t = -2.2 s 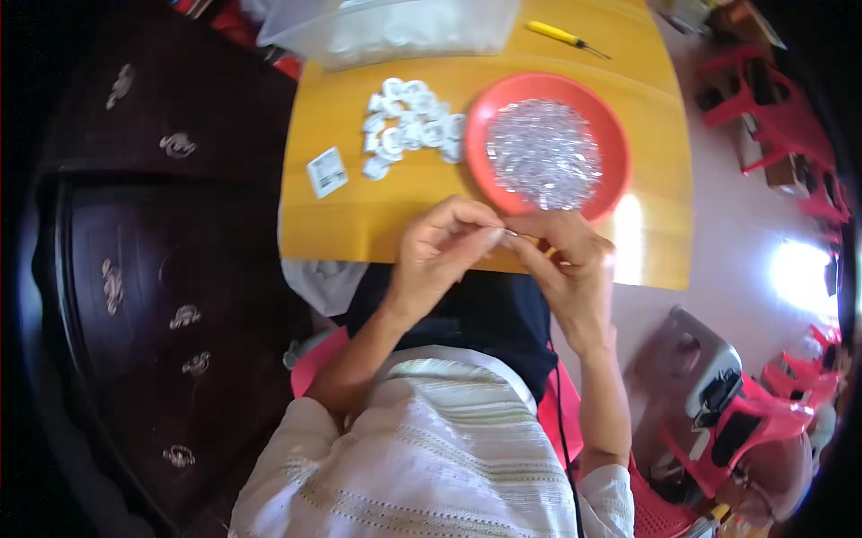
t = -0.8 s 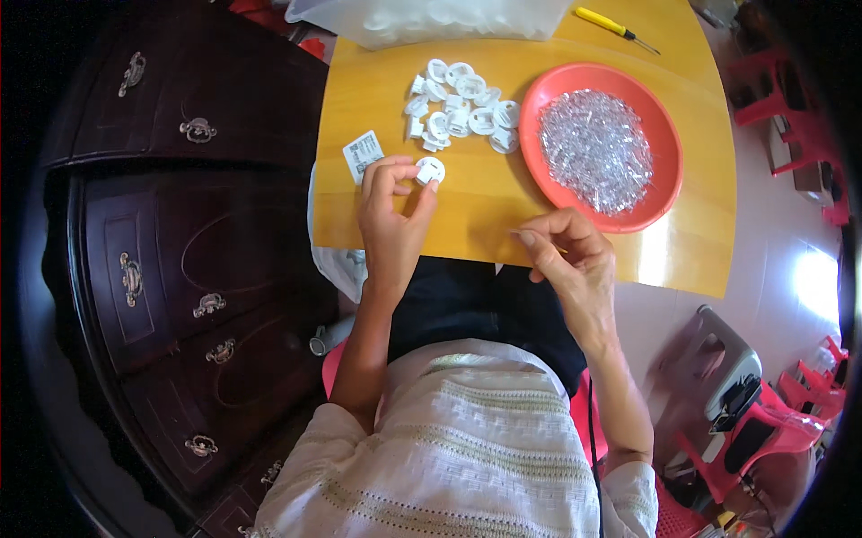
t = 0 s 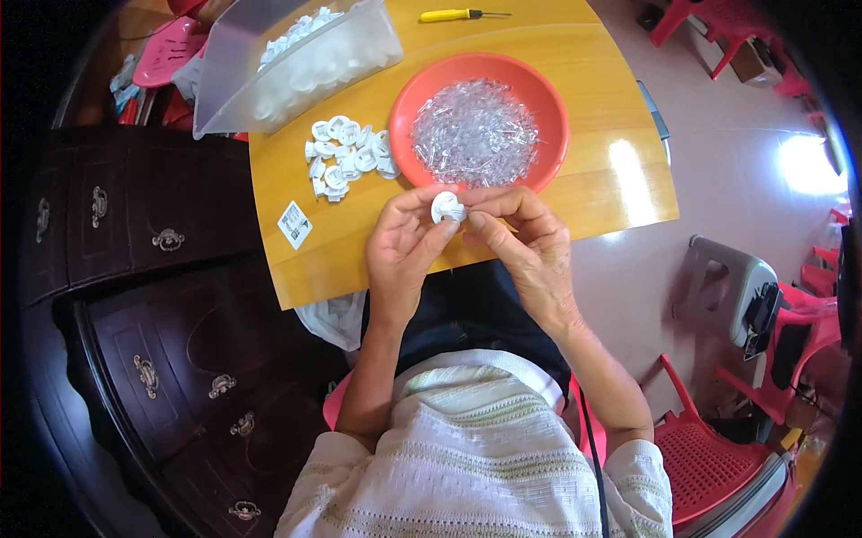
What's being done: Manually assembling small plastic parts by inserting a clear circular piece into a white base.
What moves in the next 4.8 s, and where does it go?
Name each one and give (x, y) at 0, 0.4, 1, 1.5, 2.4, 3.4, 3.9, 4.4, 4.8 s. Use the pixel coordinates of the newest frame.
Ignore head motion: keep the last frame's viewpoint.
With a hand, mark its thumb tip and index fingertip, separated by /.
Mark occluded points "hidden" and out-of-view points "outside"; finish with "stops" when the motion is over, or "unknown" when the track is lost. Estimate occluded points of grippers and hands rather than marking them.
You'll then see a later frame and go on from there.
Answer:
white round plastic base: (447, 207) (450, 208) (453, 213) (450, 215) (459, 228) hidden hidden hidden hidden
small clear piece with wire leads: (467, 210) (469, 212) (471, 218) (470, 217) (470, 229) hidden hidden hidden hidden
small clear piece with wire leads: hidden hidden hidden hidden hidden hidden (491, 152) (462, 177) (458, 167)
left hand: (449, 220)/(439, 191) (453, 223)/(443, 186) (455, 230)/(444, 193) (448, 239)/(437, 194) (460, 251)/(453, 212) (350, 103)/(337, 65) (449, 215)/(450, 199) (450, 198)/(452, 177) (449, 176)/(450, 171)
right hand: (479, 219)/(477, 214) (479, 218)/(478, 214) (483, 221)/(482, 219) (481, 224)/(479, 218) (482, 227)/(479, 226) (493, 178)/(501, 165) (499, 157)/(500, 151) (474, 156)/(470, 161) (475, 162)/(472, 157)

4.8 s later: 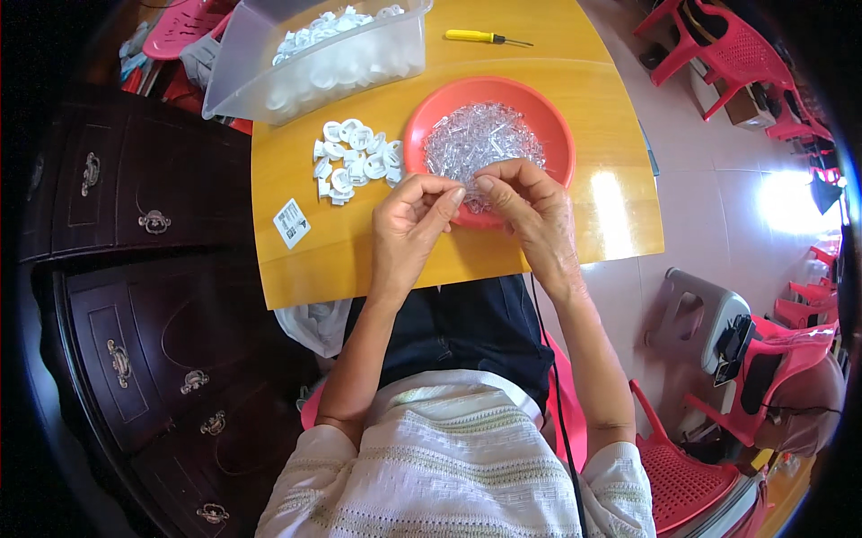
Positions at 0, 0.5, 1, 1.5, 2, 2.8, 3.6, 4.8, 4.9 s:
white round plastic base: (341, 196) (341, 196) (341, 196) (341, 196) (362, 203) (445, 232) (452, 230) stops
small clear piece with wire leads: (469, 187) (456, 210) (440, 239) (444, 227) (443, 243) (461, 241) (467, 236) stops
left hand: (459, 194)/(460, 190) (433, 211)/(446, 209) (428, 245)/(430, 238) (345, 209)/(335, 203) (367, 214)/(356, 206) (427, 244)/(440, 232) (442, 242)/(445, 237) (441, 239)/(442, 226) (436, 239)/(441, 227)
right hand: (486, 184)/(483, 179) (475, 210)/(472, 211) (451, 240)/(452, 241) (457, 232)/(457, 230) (453, 246)/(456, 245) (469, 248)/(473, 244) (477, 244)/(477, 240) (487, 240)/(484, 241) (485, 242)/(482, 243)

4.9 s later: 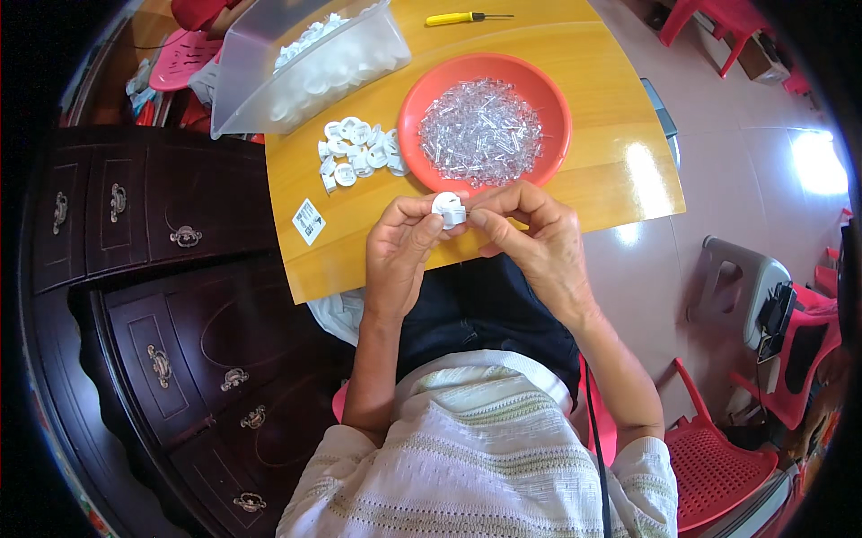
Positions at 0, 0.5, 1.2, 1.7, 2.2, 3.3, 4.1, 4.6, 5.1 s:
small clear piece with wire leads: hidden hidden hidden hidden hidden hidden (472, 145) (447, 148) (442, 214)
left hand: (434, 218)/(439, 206) (435, 220)/(438, 207) (451, 226)/(443, 208) (456, 235)/(444, 203) (461, 245)/(452, 217) (443, 170)/(442, 151) (467, 155)/(462, 146) (438, 153)/(437, 151) (430, 219)/(430, 215)
right hand: (480, 215)/(479, 217) (480, 217)/(480, 215) (481, 214)/(479, 214) (483, 213)/(480, 212) (474, 226)/(475, 226) (485, 159)/(491, 153) (486, 159)/(494, 154) (472, 169)/(477, 152) (456, 213)/(455, 214)

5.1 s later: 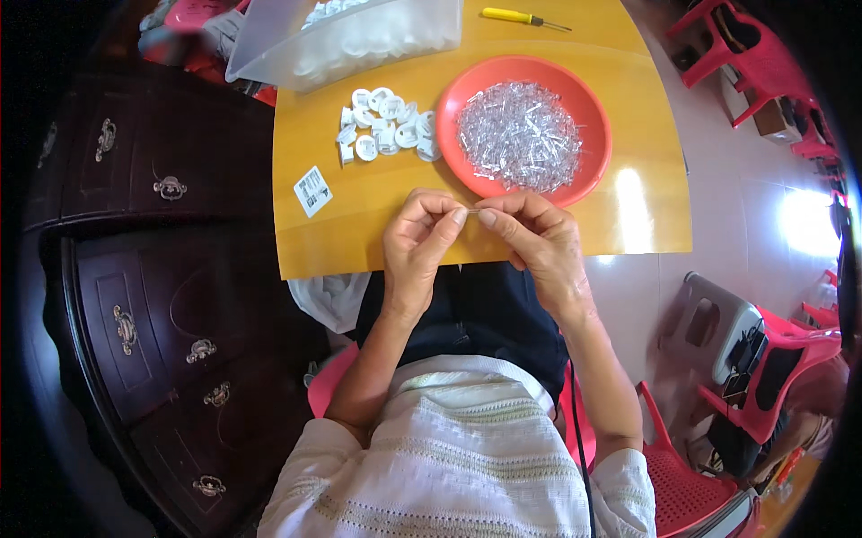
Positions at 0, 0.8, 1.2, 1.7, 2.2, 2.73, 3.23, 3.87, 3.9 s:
white round plastic base: (346, 153) (346, 153) (346, 153) (346, 153) (349, 153) (441, 228) (471, 221) stops
small clear piece with wire leads: (471, 210) (463, 225) (456, 227) (458, 232) (465, 235) (469, 243) (490, 231) stops
left hand: (459, 213)/(458, 209) (406, 201)/(415, 204) (436, 217)/(451, 229) (419, 215)/(420, 216) (353, 160)/(337, 141) (434, 244)/(428, 190) (466, 245)/(464, 194) stops
right hand: (489, 212)/(484, 212) (477, 226)/(473, 225) (469, 230)/(464, 222) (469, 236)/(470, 232) (476, 239)/(476, 237) (484, 251)/(483, 243) (499, 236)/(497, 230) stops

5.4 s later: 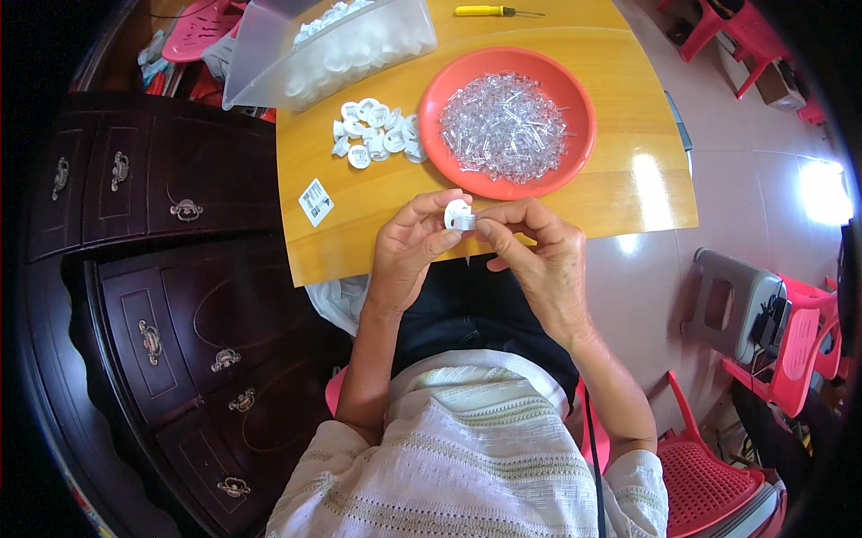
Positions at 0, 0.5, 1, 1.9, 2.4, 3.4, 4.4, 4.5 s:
white round plastic base: (459, 215) (462, 222) (455, 220) (457, 222) (463, 223) (480, 208) hidden hidden
left hand: (455, 235)/(456, 193) (459, 243)/(457, 197) (454, 240)/(453, 194) (455, 245)/(452, 199) (460, 243)/(458, 200) (477, 229)/(480, 196) (302, 49)/(292, 23) (319, 66)/(306, 37)
right hand: (483, 226)/(485, 221) (484, 226)/(486, 224) (486, 225)/(482, 224) (487, 226)/(486, 220) (489, 223)/(486, 218) (496, 214)/(500, 216) (526, 148)/(534, 143) (523, 148)/(529, 144)

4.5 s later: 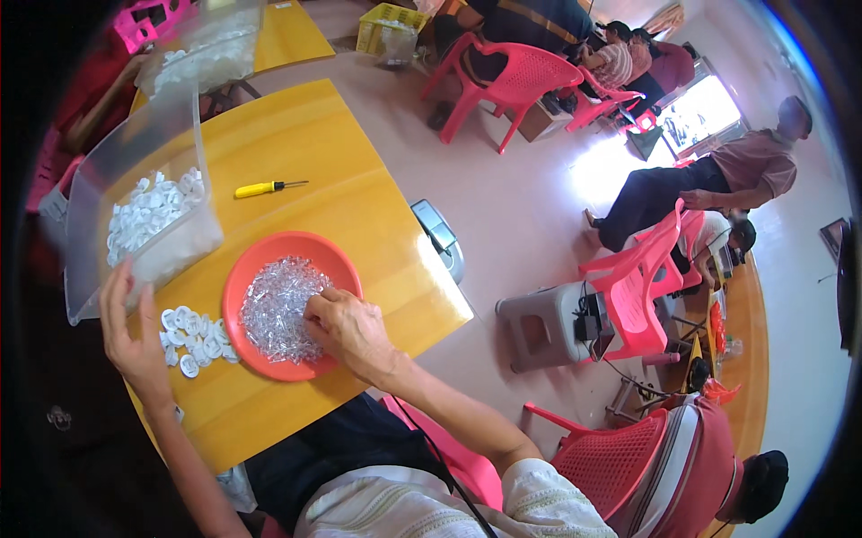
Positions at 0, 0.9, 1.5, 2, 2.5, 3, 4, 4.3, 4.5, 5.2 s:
white round plastic base: (189, 364) (189, 364) (189, 364) (189, 364) (189, 364) (189, 364) (190, 375) (206, 377) (224, 389) (265, 407)
small clear piece with wire leads: hidden hidden (286, 409) (273, 402) (258, 396) (264, 403) (287, 392) (295, 387) (292, 392) (286, 409)
left hand: (139, 289)/(125, 259) (279, 360)/(279, 343) (279, 413)/(277, 402) (265, 406)/(264, 400) (258, 405)/(253, 394) (259, 408)/(257, 403) (200, 374)/(185, 359) (217, 380)/(200, 363) (231, 398)/(212, 374) (258, 415)/(253, 387)
right hand: (311, 323)/(315, 317) (306, 325)/(305, 316) (290, 407)/(284, 391) (282, 406)/(276, 398) (268, 398)/(269, 400) (269, 405)/(271, 406) (298, 390)/(296, 389) (306, 389)/(304, 388) (304, 392)/(302, 390) (296, 410)/(297, 408)

